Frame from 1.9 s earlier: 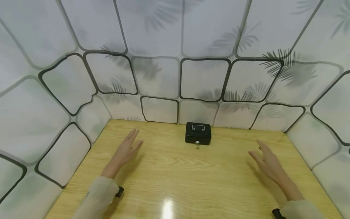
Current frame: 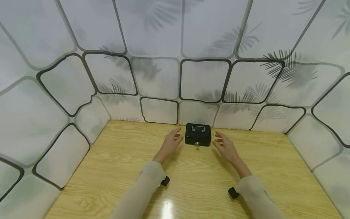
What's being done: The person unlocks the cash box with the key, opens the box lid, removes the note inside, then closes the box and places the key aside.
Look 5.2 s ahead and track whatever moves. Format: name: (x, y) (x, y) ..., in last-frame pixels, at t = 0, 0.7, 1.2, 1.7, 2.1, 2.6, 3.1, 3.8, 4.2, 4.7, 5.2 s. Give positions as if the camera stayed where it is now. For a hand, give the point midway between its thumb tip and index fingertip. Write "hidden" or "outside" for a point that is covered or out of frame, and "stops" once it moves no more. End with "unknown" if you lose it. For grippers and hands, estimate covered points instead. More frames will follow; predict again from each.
black cash box: (198, 134) (198, 135) (198, 134) (198, 134) (197, 136) (196, 139) (195, 142) (194, 146) (193, 149) stops
small silver key: (197, 147) (197, 147) (197, 147) (197, 147) (196, 148) (196, 152) (195, 156) (193, 161) (192, 163) stops
left hand: (182, 131) (187, 132) (188, 132) (188, 133) (188, 135) (187, 137) (186, 141) (183, 146) (182, 148) stops
right hand: (214, 136) (209, 136) (208, 136) (208, 136) (208, 138) (207, 141) (206, 145) (205, 149) (204, 152) stops

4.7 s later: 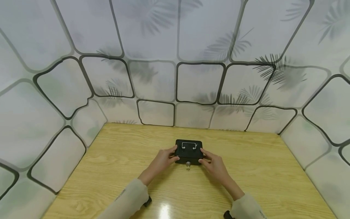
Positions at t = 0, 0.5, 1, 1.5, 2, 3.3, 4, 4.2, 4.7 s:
right hand: (200, 154) (200, 154) (200, 154) (199, 154) (202, 153) (187, 169) stops

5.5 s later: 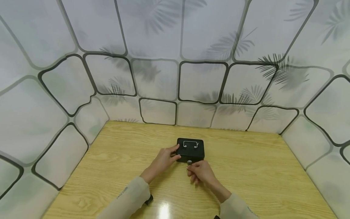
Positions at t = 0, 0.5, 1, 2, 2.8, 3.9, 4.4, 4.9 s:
right hand: (187, 169) (187, 169) (187, 168) (188, 168) (206, 157) (202, 151) stops

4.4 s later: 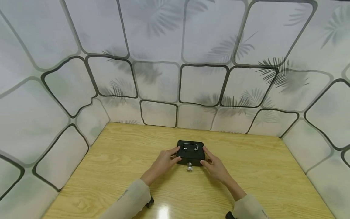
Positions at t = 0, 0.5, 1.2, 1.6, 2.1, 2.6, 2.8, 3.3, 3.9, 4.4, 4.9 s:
left hand: (180, 152) (180, 151) (181, 146) (181, 142) (182, 136) (181, 133) (181, 132) (180, 130) (179, 131) stops
right hand: (202, 153) (202, 152) (203, 148) (203, 144) (203, 139) (203, 135) (203, 135) (204, 132) stops

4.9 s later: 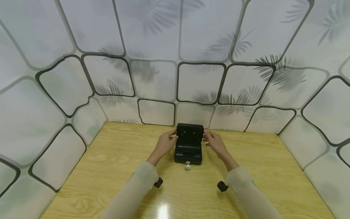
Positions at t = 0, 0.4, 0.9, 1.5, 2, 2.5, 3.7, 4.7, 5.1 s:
black coin tray: (188, 151) (188, 151) (188, 151) (188, 151) (188, 151) (188, 151) (188, 151) (195, 149) (199, 149)
left hand: (177, 132) (176, 138) (175, 142) (176, 146) stops
right hand: (204, 131) (205, 135) (203, 140) (199, 148) (197, 150) (196, 153) (197, 151) (204, 149) (208, 149)

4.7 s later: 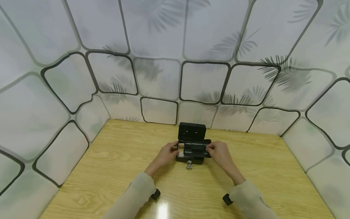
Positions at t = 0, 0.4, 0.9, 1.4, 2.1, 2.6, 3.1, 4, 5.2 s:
black coin tray: (197, 148) (202, 148) (211, 147) (223, 144) (235, 140) (236, 141) (234, 141) (232, 140) (228, 139)
right hand: (206, 149) (211, 149) (220, 148) (231, 145) (243, 142) (243, 142) (241, 142) (240, 140) (230, 132)

